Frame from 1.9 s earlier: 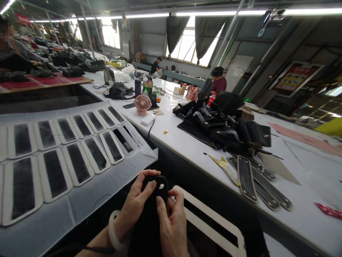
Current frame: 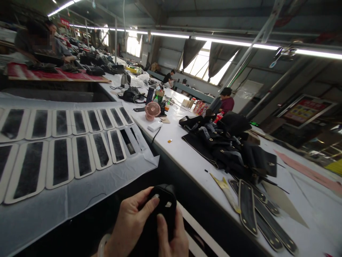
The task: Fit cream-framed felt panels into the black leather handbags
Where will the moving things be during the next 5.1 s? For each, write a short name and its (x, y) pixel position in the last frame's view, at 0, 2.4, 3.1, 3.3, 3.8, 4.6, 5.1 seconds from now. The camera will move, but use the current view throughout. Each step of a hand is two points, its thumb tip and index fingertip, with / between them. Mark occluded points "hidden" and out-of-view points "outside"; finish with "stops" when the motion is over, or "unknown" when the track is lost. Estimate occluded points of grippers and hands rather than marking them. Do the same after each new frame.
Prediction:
black leather handbag with studded base: (156, 221) (156, 229) (164, 223) stops
left hand: (159, 199)/(161, 188) (143, 215)/(149, 188) (159, 230)/(163, 195) (158, 226)/(164, 197) (157, 220)/(160, 191) (165, 206)/(170, 197) (165, 206)/(170, 207)

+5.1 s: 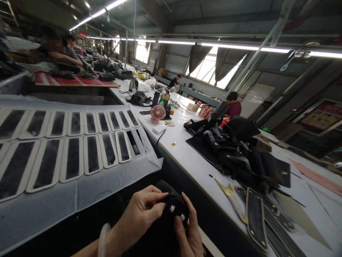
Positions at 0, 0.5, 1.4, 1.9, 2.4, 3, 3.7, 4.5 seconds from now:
black leather handbag with studded base: (165, 223) (163, 223) (164, 219) (166, 221) (166, 225) (160, 228) (158, 229) (157, 231)
left hand: (166, 204)/(171, 206) (165, 202)/(169, 205) (162, 201)/(166, 188) (164, 204)/(168, 187) unknown
right hand: (181, 213)/(184, 195) (176, 215)/(180, 195) (175, 208)/(181, 190) (178, 209)/(182, 193) (181, 205)/(181, 190) (176, 206)/(174, 205) (176, 202)/(172, 204) (189, 198)/(181, 196)

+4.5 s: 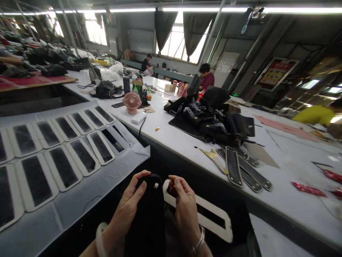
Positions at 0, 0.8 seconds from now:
right hand: (174, 176)/(168, 176) (163, 189)/(161, 195)

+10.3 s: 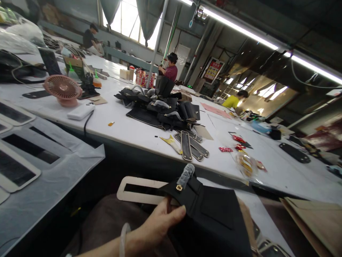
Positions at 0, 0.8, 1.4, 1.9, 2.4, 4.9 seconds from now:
black leather handbag with open bottom and wrapped handle: (208, 218) (148, 196) (144, 196) (153, 199) (147, 198) (150, 195)
left hand: (185, 209)/(188, 189) (140, 171)/(139, 174) (134, 177)/(134, 178) (135, 175)/(134, 177) (129, 171)/(126, 177) (126, 179)/(131, 182)

